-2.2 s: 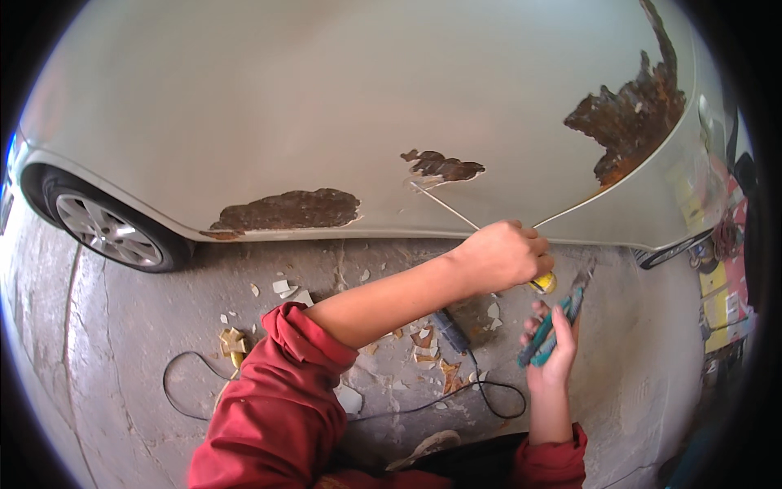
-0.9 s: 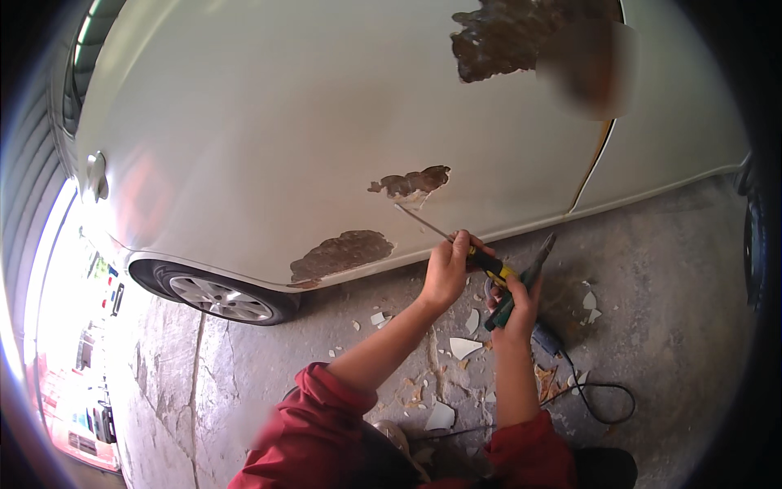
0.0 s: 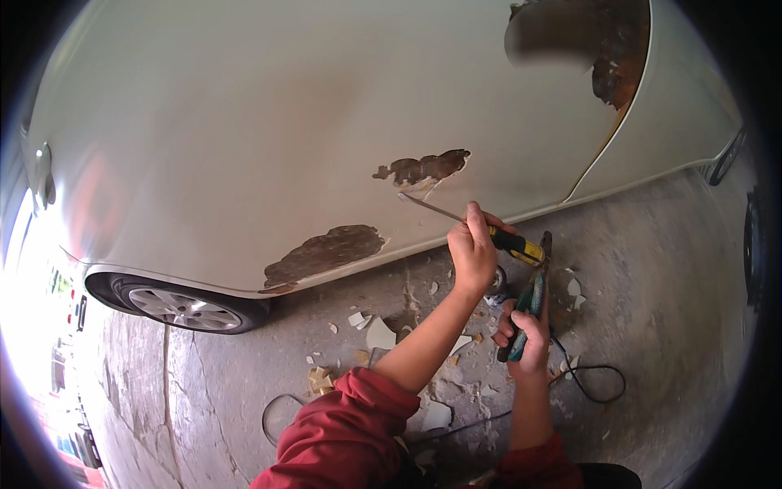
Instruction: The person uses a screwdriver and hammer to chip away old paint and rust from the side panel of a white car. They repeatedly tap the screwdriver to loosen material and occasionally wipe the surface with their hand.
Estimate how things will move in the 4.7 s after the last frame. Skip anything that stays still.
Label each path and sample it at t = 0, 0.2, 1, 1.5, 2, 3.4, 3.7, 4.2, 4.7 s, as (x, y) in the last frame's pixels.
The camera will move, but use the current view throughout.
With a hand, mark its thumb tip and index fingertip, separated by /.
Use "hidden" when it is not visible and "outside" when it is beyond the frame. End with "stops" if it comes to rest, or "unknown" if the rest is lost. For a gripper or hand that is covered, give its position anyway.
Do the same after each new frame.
yellow and black screwdriver: (497, 237) (498, 238) (491, 248) (485, 249) (493, 254) (487, 269) (454, 279) (383, 338) (354, 318)
green-handled metal snips: (535, 293) (552, 311) (523, 303) (531, 308) (530, 303) (541, 312) (492, 316) (403, 354) (414, 335)
left hand: (471, 202)/(500, 227) (467, 203)/(497, 229) (461, 209)/(488, 238) (448, 207)/(478, 235) (461, 213)/(493, 243) (466, 228)/(485, 254) (457, 253)/(457, 273) (391, 328)/(383, 329) (355, 339)/(349, 316)
right hand: (522, 312)/(530, 286) (537, 306)/(543, 290) (513, 318)/(524, 289) (523, 310)/(522, 308) (514, 320)/(535, 285) (528, 312)/(524, 309) (476, 312)/(502, 295) (390, 358)/(405, 336) (402, 333)/(415, 324)

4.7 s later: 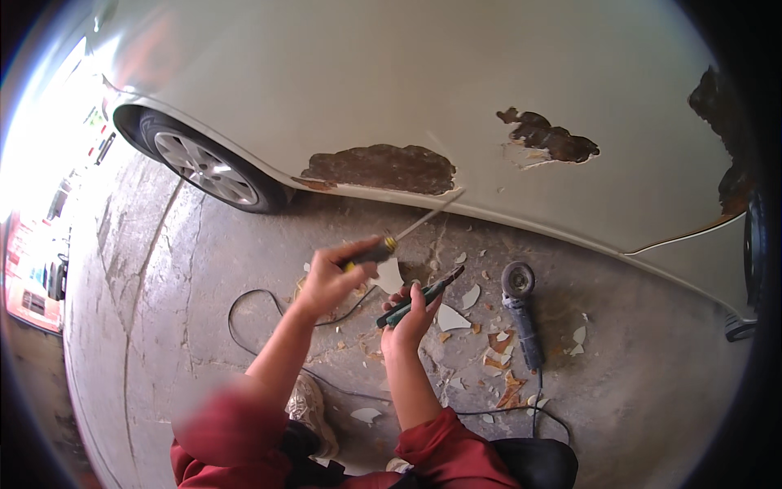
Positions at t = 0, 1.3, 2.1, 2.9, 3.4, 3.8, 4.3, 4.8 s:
yellow and black screwdriver: (380, 249) (376, 221) (384, 217) (381, 221) (391, 218) (404, 215) (403, 214) (445, 239)
green-handled metal snips: (425, 295) (358, 331) (283, 334) (318, 336) (290, 301) (320, 257) (329, 249) (303, 286)
left hand: (371, 271)/(375, 244) (387, 208)/(392, 222) (400, 201)/(401, 220) (393, 208)/(398, 225) (410, 204)/(412, 218) (419, 201)/(417, 218) (418, 202)/(417, 214) (464, 218)/(467, 230)
right hand: (416, 287)/(431, 284) (357, 371)/(373, 320) (288, 372)/(293, 307) (305, 391)/(326, 320) (325, 345)/(265, 296) (354, 299)/(300, 254) (356, 303)/(307, 245) (329, 326)/(287, 281)

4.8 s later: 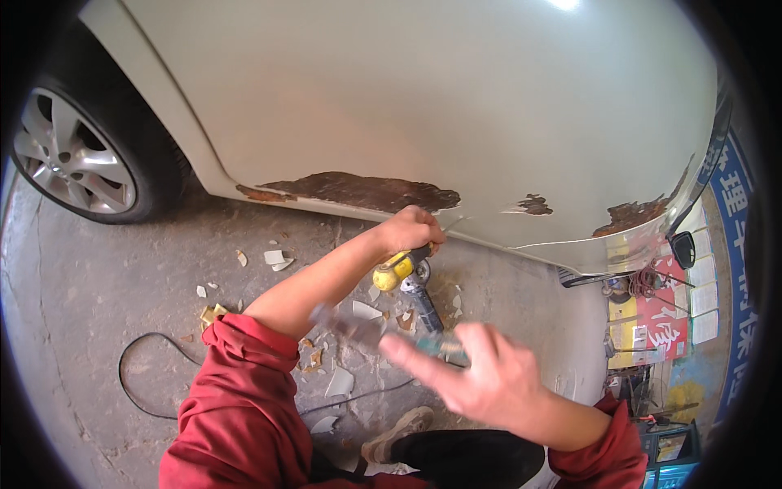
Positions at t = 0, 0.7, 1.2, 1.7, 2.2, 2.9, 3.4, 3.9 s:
yellow and black screwdriver: (418, 254) (409, 257) (412, 263) (407, 262) stops
green-handled metal snips: (397, 340) (403, 348) (423, 337) (422, 360) (386, 433) (391, 392) (409, 369) (378, 388)
left hand: (441, 239)/(437, 247) (431, 235)/(430, 245) (434, 239)/(434, 245) (430, 237)/(429, 246) stops
right hand: (451, 360)/(399, 343) (454, 358)/(408, 347) (461, 355)/(414, 341) (467, 368)/(420, 358) (436, 396)/(370, 441) (447, 392)/(394, 396) (448, 357)/(394, 356) (436, 387)/(382, 393)

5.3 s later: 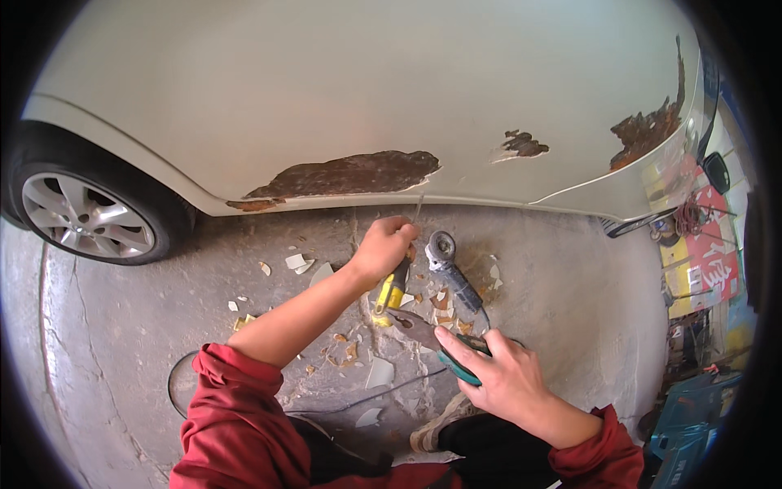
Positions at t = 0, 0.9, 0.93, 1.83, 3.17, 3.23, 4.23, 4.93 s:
yellow and black screwdriver: (402, 268) (382, 246) (382, 245) (375, 244) (372, 244) (378, 243) (472, 276) (395, 260)
green-handled metal snips: (435, 337) (349, 416) (383, 347) (374, 344) (397, 302) (401, 294) (478, 312) (423, 281)
left hand: (415, 227)/(416, 239) (403, 212)/(402, 225) (403, 211)/(401, 225) (402, 211)/(396, 227) (402, 218)/(395, 235) (398, 221)/(394, 238) (488, 245)/(480, 250) (398, 236)/(391, 244)
right hand: (466, 375)/(436, 335) (416, 364)/(344, 379) (420, 347)/(354, 347) (427, 358)/(361, 346) (413, 344)/(426, 292) (404, 337)/(424, 292) (468, 306)/(459, 301) (417, 273)/(410, 275)

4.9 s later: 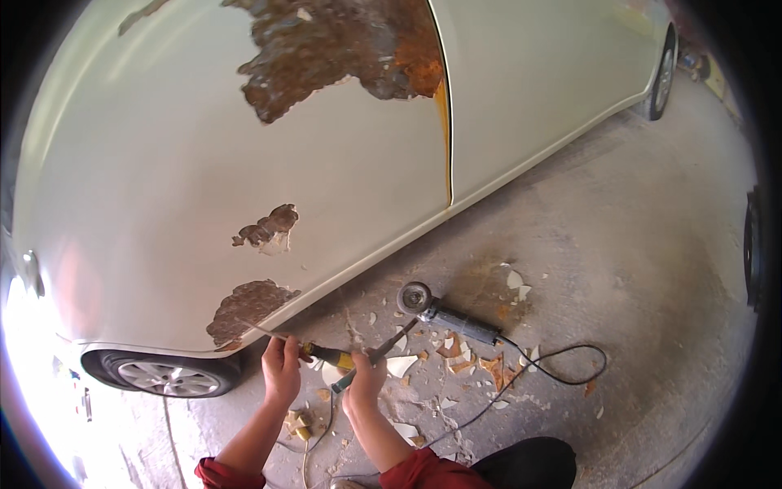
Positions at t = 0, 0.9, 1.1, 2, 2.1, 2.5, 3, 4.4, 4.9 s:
yellow and black screwdriver: (316, 352) (423, 321) (425, 322) (398, 336) (397, 337) (400, 339) (395, 344) (424, 319) (422, 319)
green-handled metal snips: (378, 352) (444, 341) (446, 341) (426, 346) (426, 347) (429, 349) (426, 348) (442, 332) (443, 330)
left hand: (293, 338)/(298, 344) (336, 326)/(332, 308) (308, 242)/(275, 190) (365, 219)/(320, 166) (366, 228)/(329, 172) (345, 211)/(285, 163) (377, 242)/(347, 191) (152, 157)/(83, 138) (173, 180)/(106, 160)
right hand: (356, 351)/(367, 349) (456, 319)/(453, 314) (458, 318)/(454, 313) (437, 321)/(434, 320) (436, 321)/(433, 321) (440, 322)/(435, 323) (430, 327)/(427, 326) (453, 306)/(441, 306) (451, 305)/(439, 306)

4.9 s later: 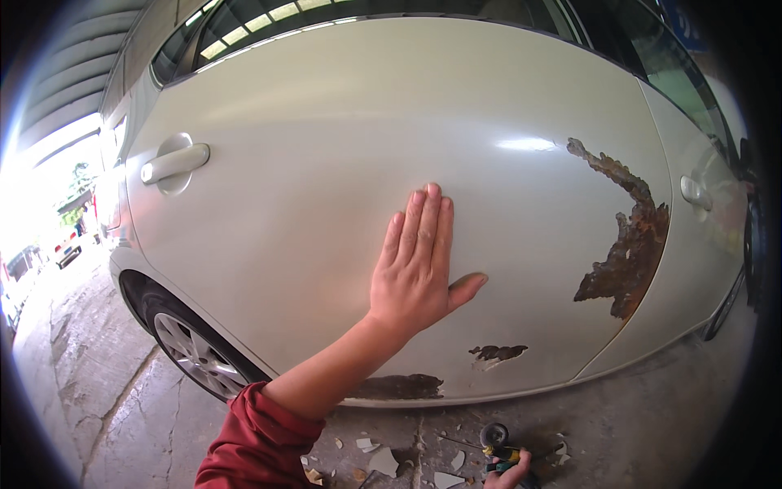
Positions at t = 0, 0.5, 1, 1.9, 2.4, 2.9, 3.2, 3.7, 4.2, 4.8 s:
yellow and black screwdriver: (495, 452) (504, 452) (523, 457) (512, 457) (507, 455) (508, 454) (519, 451) (513, 444) (520, 452) (509, 453)
green-handled metal snips: (507, 466) (520, 464) (542, 467) (526, 465) (524, 463) (529, 468) (537, 472) (538, 472) (540, 477) (531, 475)
left hand: (476, 274)/(441, 201) (460, 328)/(443, 276) (417, 369)/(414, 329) (301, 350)/(252, 320) (320, 361)/(267, 331) (407, 365)/(391, 324) (398, 408)/(408, 379) (393, 423)/(415, 394) (405, 416)/(418, 387) (409, 422)/(417, 389)
right hand: (523, 450)/(514, 447) (530, 451)/(518, 448) (551, 454)/(547, 451) (537, 452)/(529, 453) (534, 449)/(524, 447) (541, 454)/(534, 452) (550, 457)/(544, 455) (545, 458)/(543, 457) (550, 460)/(545, 459) (537, 459)/(534, 457)

